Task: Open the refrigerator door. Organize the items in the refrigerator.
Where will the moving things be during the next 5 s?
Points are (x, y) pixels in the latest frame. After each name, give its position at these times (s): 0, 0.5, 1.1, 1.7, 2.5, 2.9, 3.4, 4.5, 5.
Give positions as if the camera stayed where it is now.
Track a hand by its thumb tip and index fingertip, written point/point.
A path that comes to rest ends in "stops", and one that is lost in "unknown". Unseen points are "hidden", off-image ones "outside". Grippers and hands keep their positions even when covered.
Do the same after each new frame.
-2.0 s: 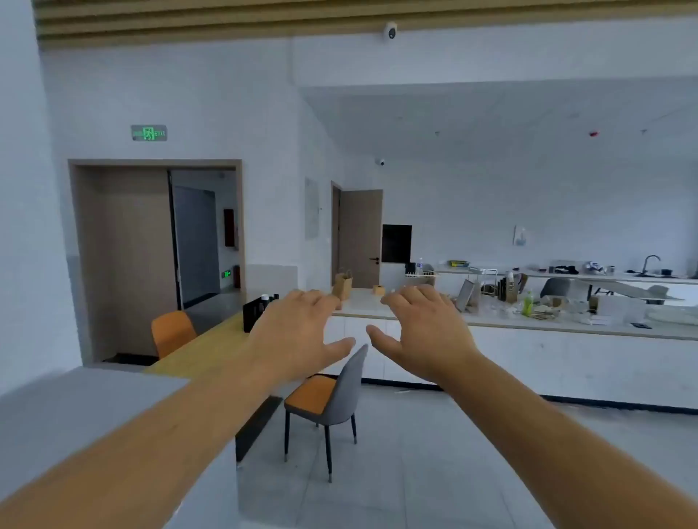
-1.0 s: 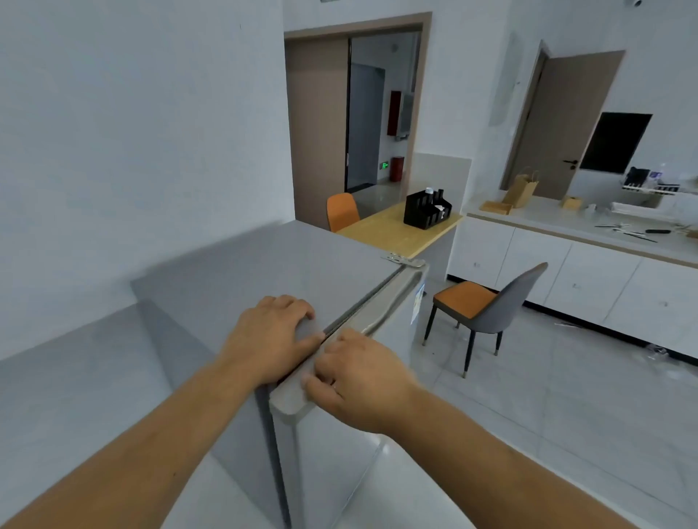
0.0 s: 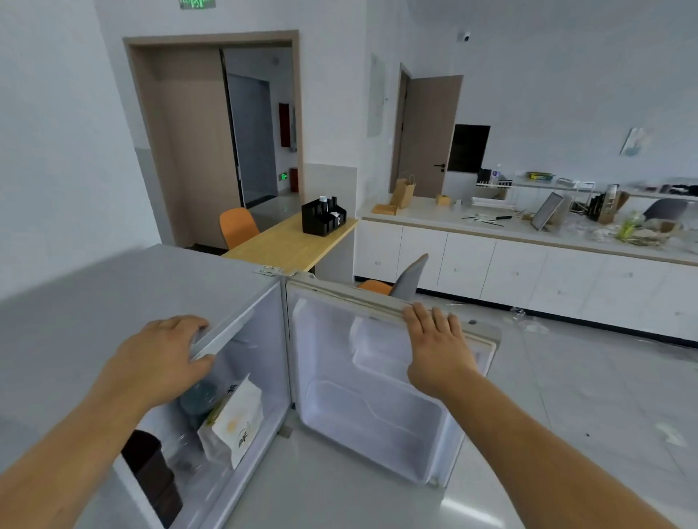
refrigerator door: (382, 382) (394, 375) (310, 361) stops
white paper bag with yellow label: (232, 422) (232, 422) (229, 408) (241, 385) stops
clear plastic cup: (185, 455) (185, 455) (185, 455) (185, 455) (185, 455) (185, 455) (185, 455) (188, 448) (229, 432)
left hand: (210, 356)/(202, 324) (220, 373)/(206, 333) (236, 431)/(211, 416) (265, 408)/(251, 398) (221, 430)/(216, 439) (212, 456)/(197, 461) (212, 461)/(195, 451) (209, 479)/(193, 466) (219, 451)/(221, 446)
right hand: (423, 357)/(410, 304) (407, 343)/(413, 298) (223, 396)/(235, 414) (246, 368)/(241, 363) (244, 413)/(238, 401) (239, 441)/(235, 421) (231, 473)/(216, 457) (184, 458)/(196, 436) (229, 438)/(230, 407)

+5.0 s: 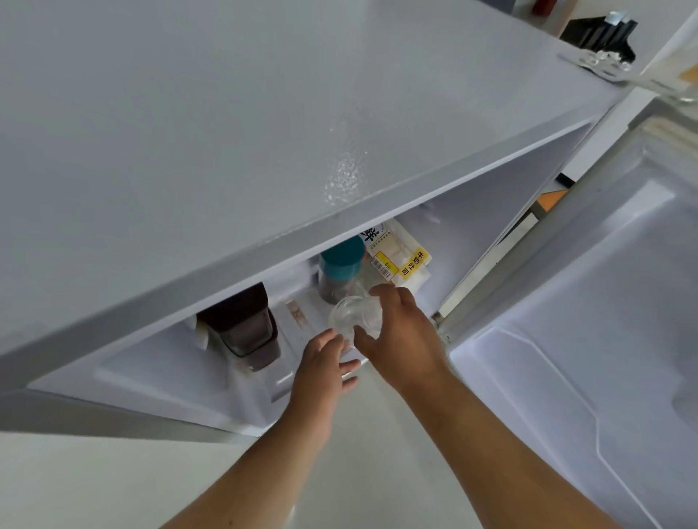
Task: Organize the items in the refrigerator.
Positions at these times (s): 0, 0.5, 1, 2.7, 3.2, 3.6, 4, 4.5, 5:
clear plastic cup: (351, 320) (351, 320) (351, 320) (351, 320) (351, 320) (351, 320) (360, 320) (362, 367) outside
clear plastic cup: (356, 317) (347, 312) hidden (361, 311) (361, 311) (361, 311) (359, 315) (361, 359) outside
dark brown lidded container: (237, 312) (237, 312) (236, 309) (313, 294) stops
dark brown lidded container: (256, 347) (256, 347) hidden (244, 327) (262, 313) (261, 311) (271, 319) stops
left hand: (337, 339)/(340, 331) (322, 338)/(333, 336) (246, 310)/(288, 322) (303, 380)/(284, 348) (264, 347)/(283, 329) (275, 358)/(266, 340) (337, 311)/(339, 321) (358, 349)/(341, 344) (247, 521)/(238, 498)
right hand: (354, 333)/(371, 291) (342, 302)/(355, 283) (258, 279)/(266, 294) (291, 349)/(260, 312) (284, 355)/(263, 323) (297, 340)/(284, 320) (381, 294)/(376, 317) (375, 334)/(376, 346) (263, 490)/(272, 491)

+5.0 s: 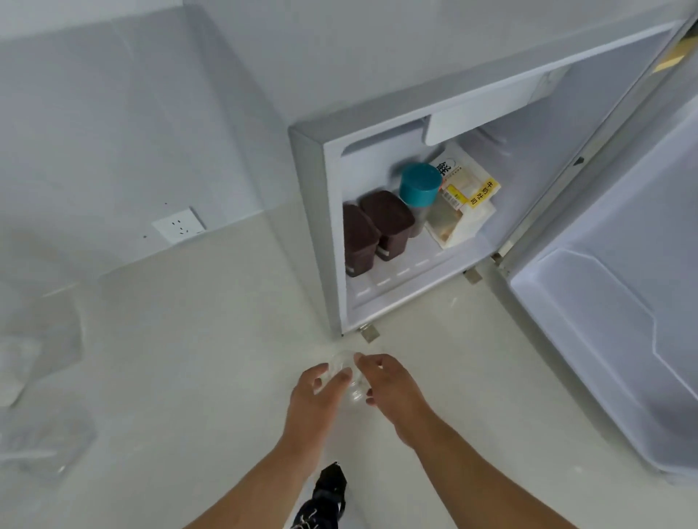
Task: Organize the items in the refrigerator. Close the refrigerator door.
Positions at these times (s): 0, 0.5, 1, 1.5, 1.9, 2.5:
refrigerator door: (633, 267) (633, 267) (633, 267) (633, 267) (666, 298) (515, 273)
clear plastic cup: (349, 377) (295, 317) (297, 329) hidden hidden hidden
clear plastic cup: (348, 374) (294, 313) (295, 322) hidden hidden hidden
left hand: (349, 366)/(333, 363) (291, 309)/(284, 311) (336, 366)/(328, 390) outside outside (517, 53)/(523, 30)
right hand: (357, 353)/(357, 365) (297, 320)/(300, 340) (387, 339)/(393, 342) outside outside outside

